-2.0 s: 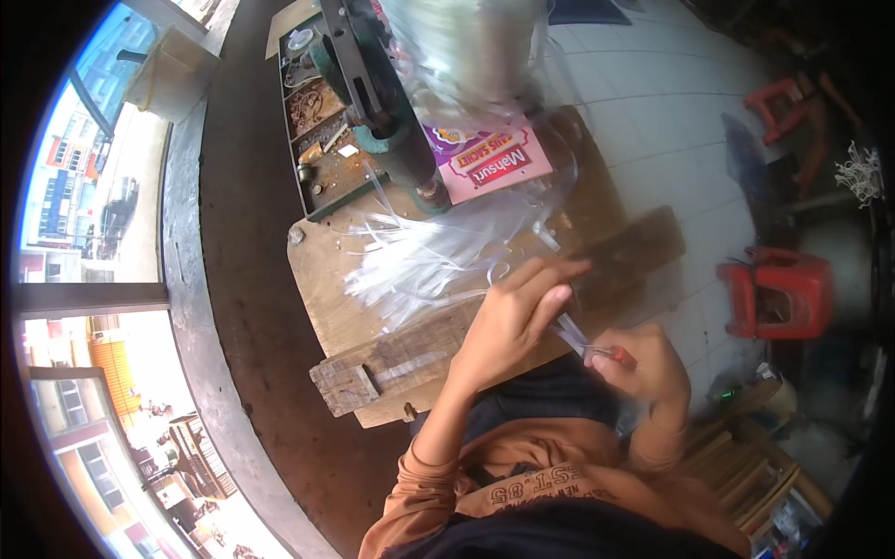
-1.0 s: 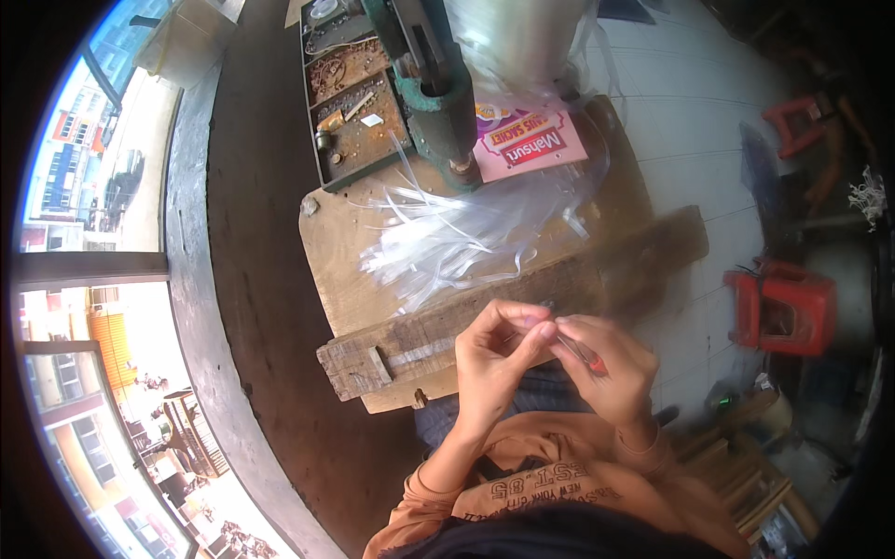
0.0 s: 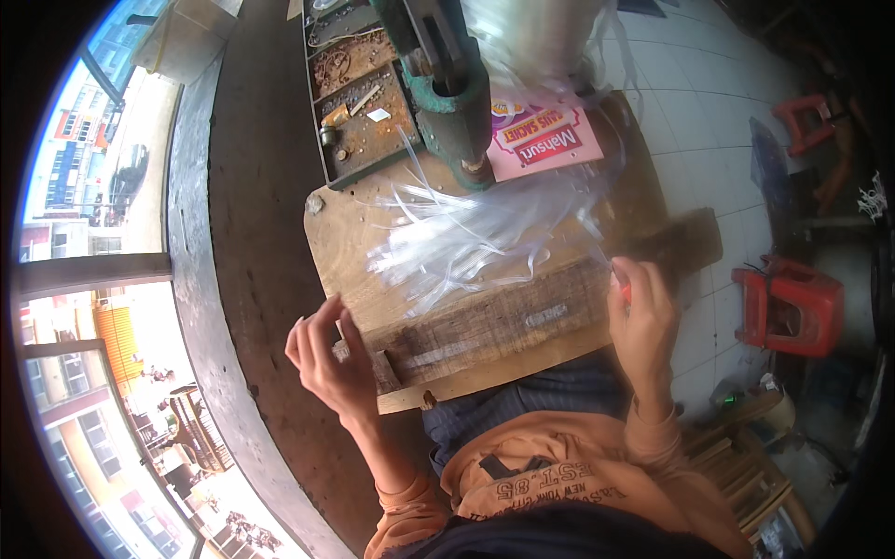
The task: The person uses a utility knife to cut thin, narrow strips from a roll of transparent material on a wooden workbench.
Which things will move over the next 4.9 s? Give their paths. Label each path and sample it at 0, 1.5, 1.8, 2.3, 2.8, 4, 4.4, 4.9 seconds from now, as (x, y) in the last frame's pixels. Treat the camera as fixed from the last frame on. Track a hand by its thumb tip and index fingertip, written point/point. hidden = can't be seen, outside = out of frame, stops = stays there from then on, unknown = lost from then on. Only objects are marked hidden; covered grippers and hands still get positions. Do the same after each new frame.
red utility knife: (624, 289) (613, 271) (612, 270) (535, 392) (600, 402) (594, 406) (577, 396) (598, 351)
clear plastic strip (first length): (601, 260) (603, 245) (604, 245) (501, 357) (571, 365) (566, 370) (550, 355) (573, 306)
left hand: (340, 309)/(334, 300) (366, 281)/(320, 238) (420, 262)/(446, 232) (463, 293)/(485, 252) (538, 364)/(560, 288) (455, 292)/(528, 225) (520, 297)/(541, 272) (451, 280)/(480, 240)
right hand: (619, 282)/(621, 260) (612, 270)/(622, 252) (611, 268)/(621, 252) (509, 377)/(515, 339) (565, 370)/(579, 337) (574, 378)/(579, 347) (546, 360)/(560, 337) (577, 324)/(556, 316)

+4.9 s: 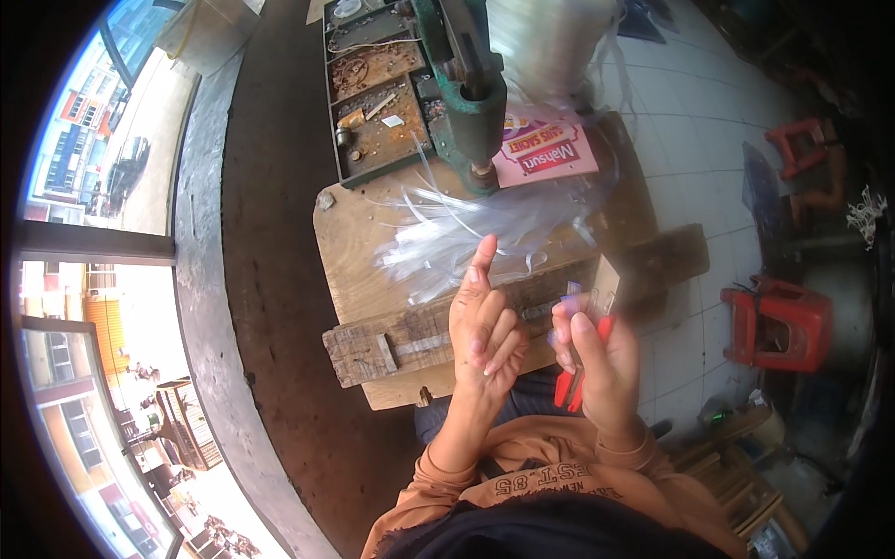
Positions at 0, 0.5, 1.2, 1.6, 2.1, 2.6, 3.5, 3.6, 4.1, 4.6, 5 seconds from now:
red utility knife: (594, 340) (581, 359) (568, 363) (541, 358) (439, 354) (428, 353) (424, 356) (424, 355) (423, 355) (591, 310) (667, 258)
clear plastic strip (first length): (572, 298) (536, 327) (523, 328) (496, 337) (409, 358) (408, 357) (413, 360) (413, 360) (408, 362) (493, 339) (522, 319)
left hand: (458, 274)/(487, 236) (536, 343)/(511, 287) (520, 337)/(502, 315) (479, 336)/(473, 329) (389, 363)/(382, 363) (398, 376)/(392, 369) (425, 391)/(417, 376) (424, 392)/(416, 377) (437, 397)/(420, 374) (449, 388)/(451, 342) (442, 399)/(450, 348)
right hand: (575, 315)/(556, 308) (541, 348)/(548, 321) (541, 354)/(542, 321) (518, 356)/(517, 324) (424, 358)/(425, 336) (420, 355)/(423, 337) (419, 355)/(420, 335) (419, 356)/(418, 334) (417, 353)/(417, 336) (570, 321)/(577, 313) (647, 271)/(649, 260)

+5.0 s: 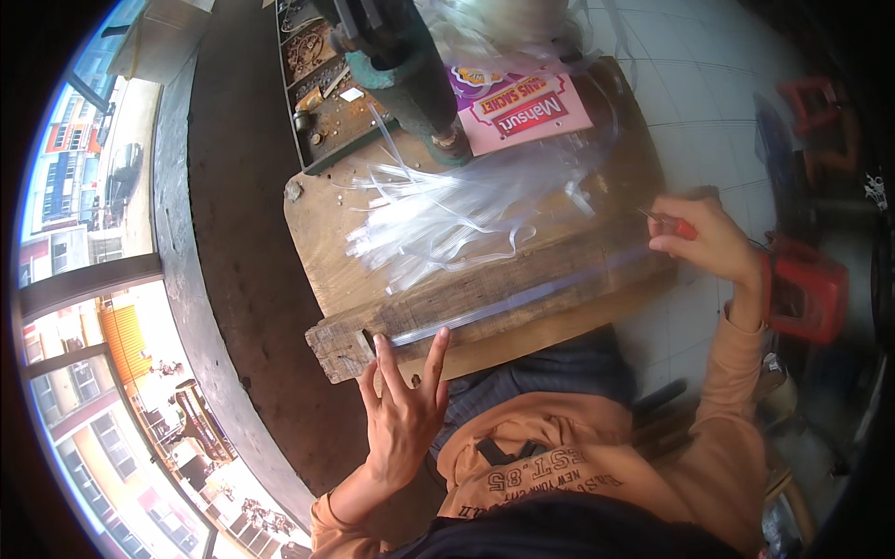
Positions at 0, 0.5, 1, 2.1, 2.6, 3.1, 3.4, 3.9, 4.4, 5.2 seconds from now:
red utility knife: (678, 228) (682, 263) (652, 316) (673, 357) (630, 323) (616, 309) (614, 310) (608, 301) (676, 274) (678, 268)
clear plastic strip (first length): (513, 300) (515, 301) (515, 301) (522, 304) (522, 301) (521, 307) (520, 311) (519, 310) (514, 305) (496, 334)
clear plastic strip (second length): hidden hidden hidden hidden hidden hidden hidden (646, 263) (651, 254) (657, 237)
left hand: (437, 385)/(437, 335) (435, 387)/(445, 336) (435, 385)/(447, 334) (579, 285)/(614, 268) (581, 285)/(613, 267) (581, 289)/(616, 267) (581, 290)/(617, 270) (580, 292)/(622, 269) (581, 281)/(629, 260) (555, 304)/(583, 259)
right hand: (655, 243)/(658, 229) (662, 255)/(649, 245) (649, 285)/(639, 254) (634, 315)/(599, 266) (623, 321)/(638, 303) (608, 311)/(619, 315) (606, 311)/(616, 312) (605, 309)/(616, 307) (665, 259)/(676, 244) (666, 264)/(677, 258)

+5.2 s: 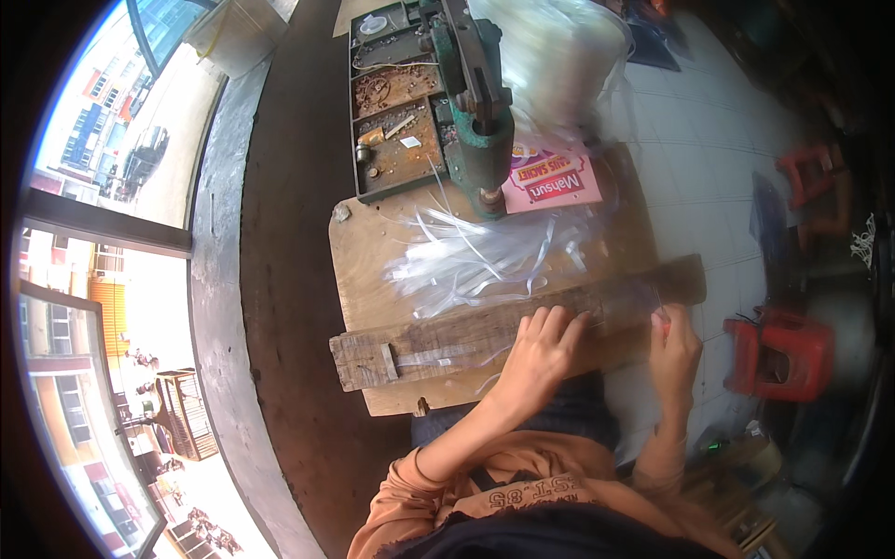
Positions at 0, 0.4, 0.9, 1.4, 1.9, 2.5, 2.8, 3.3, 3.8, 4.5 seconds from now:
red utility knife: (663, 321) (652, 321) (632, 360) (556, 391) (543, 388) (545, 391) (547, 388) (540, 397) stops
clear plastic strip (first length): (503, 366) (269, 328) hidden hidden hidden hidden hidden hidden hidden hidden
clear plastic strip (second length): (646, 296) (635, 293) (588, 334) (515, 370) (505, 376) (508, 367) stops
left hand: (557, 346)/(584, 308) (181, 348)/(170, 335) (568, 323)/(565, 284) (508, 380)/(514, 362) (484, 371)/(496, 363) (489, 366)/(498, 358) (485, 360)/(492, 349) (496, 366)/(505, 345) (489, 366)/(495, 337) (490, 365)/(503, 340)
right hand: (653, 318)/(662, 313) (645, 312)/(650, 306) (602, 350)/(607, 347) (520, 390)/(527, 372) (510, 387)/(518, 366) (530, 377)/(519, 360) (523, 365)/(515, 342) (524, 370)/(520, 349) (518, 366)/(510, 351) (532, 369)/(515, 351)

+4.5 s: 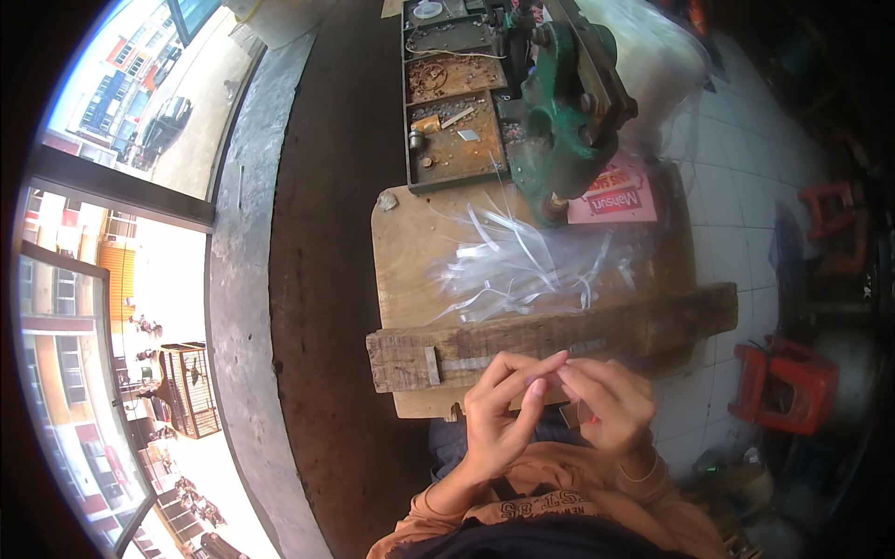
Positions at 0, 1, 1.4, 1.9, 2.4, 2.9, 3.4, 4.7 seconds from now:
red utility knife: (589, 416) (587, 418) (528, 388) (486, 385) (480, 380) (477, 378) (476, 374) (642, 354)
clear plastic strip (second length): (554, 376) (551, 375) (487, 377) (446, 374) (450, 375) (455, 377) (457, 373) (535, 366)
left hand: (541, 379)/(556, 353) (534, 379)/(541, 357) (475, 380)/(478, 363) (404, 378)/(401, 366) (442, 401)/(438, 381) (474, 422)/(465, 399) (491, 422)/(471, 399) (471, 413)/(470, 382)
right hand: (580, 384)/(570, 366) (569, 392)/(565, 365) (501, 380)/(508, 371) (476, 382)/(474, 369) (472, 376)/(474, 367) (470, 378)/(472, 364) (466, 376)/(470, 360) (618, 363)/(618, 356)

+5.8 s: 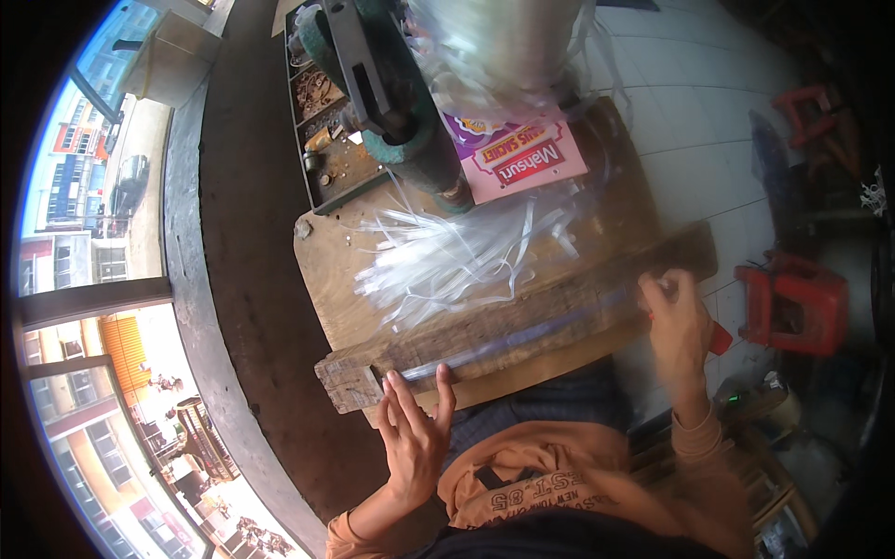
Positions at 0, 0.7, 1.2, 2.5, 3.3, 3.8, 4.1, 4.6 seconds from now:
red utility knife: (671, 320) (667, 382) (672, 382) (633, 353) (621, 341) (615, 339) stops
left hand: (426, 407)/(434, 369) (425, 406)/(440, 368) (430, 421)/(416, 379) (590, 321)/(620, 301) (590, 323)/(618, 302) (589, 324)/(616, 304) (587, 330)/(616, 308) (582, 332)/(614, 307)
right hand: (653, 299)/(648, 283) (653, 344)/(603, 302) (647, 346)/(601, 301) (624, 346)/(632, 338) (611, 336)/(618, 343) (605, 336)/(620, 338) (603, 338)/(616, 340) (599, 335)/(611, 329)

